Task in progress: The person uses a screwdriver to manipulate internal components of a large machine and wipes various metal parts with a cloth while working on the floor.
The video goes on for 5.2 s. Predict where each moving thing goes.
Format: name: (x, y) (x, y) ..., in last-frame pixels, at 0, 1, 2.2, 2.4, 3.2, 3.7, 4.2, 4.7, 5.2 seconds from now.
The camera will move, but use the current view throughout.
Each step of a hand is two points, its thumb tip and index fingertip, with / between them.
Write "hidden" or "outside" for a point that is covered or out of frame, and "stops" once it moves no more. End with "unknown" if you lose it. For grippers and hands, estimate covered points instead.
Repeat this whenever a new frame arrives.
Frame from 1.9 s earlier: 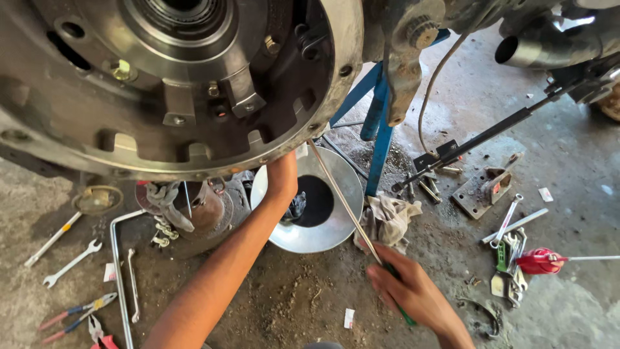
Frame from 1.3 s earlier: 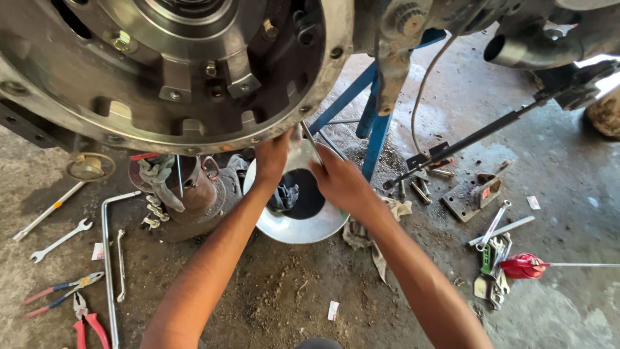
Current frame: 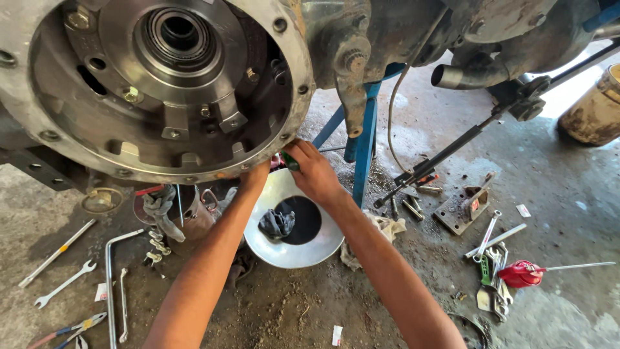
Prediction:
green-handled screwdriver: (289, 160) (294, 164) (312, 161) (318, 164) (342, 178) (319, 148) (313, 163) (328, 156) (366, 193)
grey wiping cloth: hidden hidden hidden hidden (308, 186) (309, 175) (310, 164) (310, 155) (297, 181)
left hand: (272, 151)/(272, 151) (271, 151)/(266, 149) (288, 162)/(281, 164) (270, 139)/(268, 132) (324, 246)/(320, 244) (285, 144)/(287, 145) (303, 159)/(299, 153) (288, 137)/(295, 143) (299, 183)/(303, 186)
right hand: (289, 165)/(281, 148) (297, 166)/(281, 147) (313, 177)/(315, 158) (296, 157)/(290, 136) (355, 201)/(356, 173) (310, 157)/(316, 135) (304, 161)/(300, 140) (314, 157)/(312, 137) (376, 220)/(378, 195)

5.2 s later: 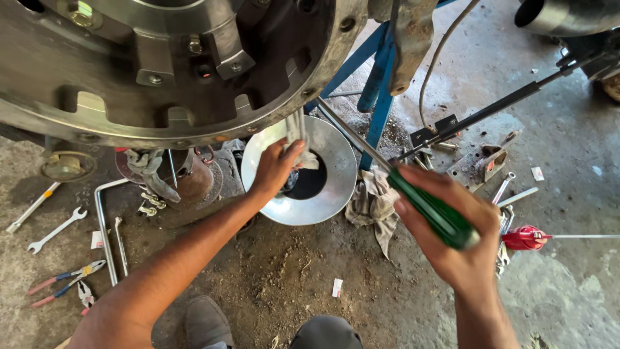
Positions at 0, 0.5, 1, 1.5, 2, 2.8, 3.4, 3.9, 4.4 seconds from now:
green-handled screwdriver: (392, 172) (408, 195) (354, 143) (346, 120) (312, 108) (365, 122) (408, 163) (401, 183) (390, 191)
grey wiping cloth: (299, 141) (286, 121) (299, 112) (308, 123) (310, 126) (313, 131) (304, 126) (297, 122) (302, 125)
left hand: (302, 143)/(305, 146) (279, 107)/(283, 105) (295, 96)/(297, 87) (313, 162)/(308, 163) (295, 99)/(293, 94) (337, 194)/(332, 194) (279, 88)/(290, 95) (292, 137)/(290, 138) (275, 154)/(272, 139)
right hand: (400, 207)/(408, 176) (450, 232)/(447, 213) (349, 156)/(355, 135) (342, 136)/(344, 113) (301, 96)/(302, 83) (368, 140)/(373, 117) (452, 200)/(450, 178) (454, 213)/(446, 203) (442, 219)/(429, 205)

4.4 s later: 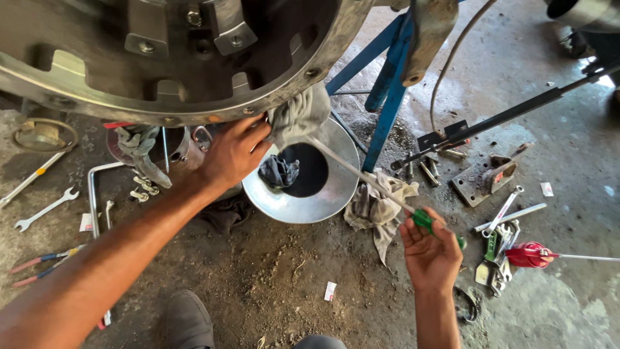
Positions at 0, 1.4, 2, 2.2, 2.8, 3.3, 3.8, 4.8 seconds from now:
green-handled screwdriver: (386, 192) (384, 221) (332, 166) (310, 131) (333, 99) (320, 93) (280, 118) (308, 100)
grey wiping cloth: (298, 116) (280, 139) (267, 145) (261, 144) (255, 148) (253, 150) (256, 151) (262, 148)
left hand: (269, 145)/(266, 128) (241, 118)/(250, 117) (242, 110)/(247, 100) (240, 110)/(246, 100) (233, 113)/(237, 109) (236, 113)/(240, 112) (243, 117)/(248, 111) (245, 105)/(238, 101)
right hand: (437, 225)/(425, 210) (437, 266)/(431, 246) (328, 193)/(335, 178) (296, 134)/(303, 111) (323, 78)/(312, 70) (302, 76)/(298, 74) (271, 107)/(278, 89) (286, 90)/(289, 73)

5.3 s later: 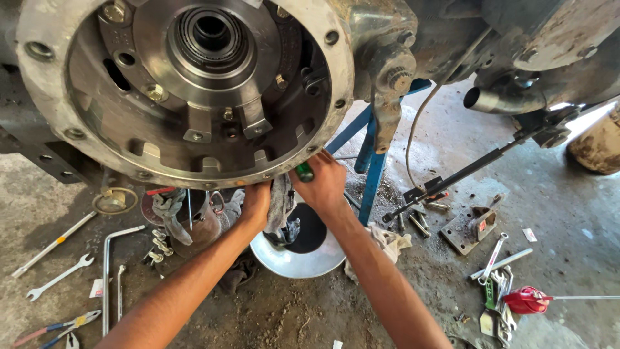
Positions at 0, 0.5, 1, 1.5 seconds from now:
green-handled screwdriver: (304, 172) (395, 189) (373, 218) (374, 253)
grey wiping cloth: (280, 204) (282, 203) (295, 206) (313, 210)
left hand: (268, 171)/(260, 167) (266, 169)/(264, 168) (282, 179)/(291, 176) (305, 186)/(311, 183)
right hand: (294, 167)/(301, 157) (429, 207)/(419, 197) (425, 258)/(418, 255) (428, 290)/(416, 286)

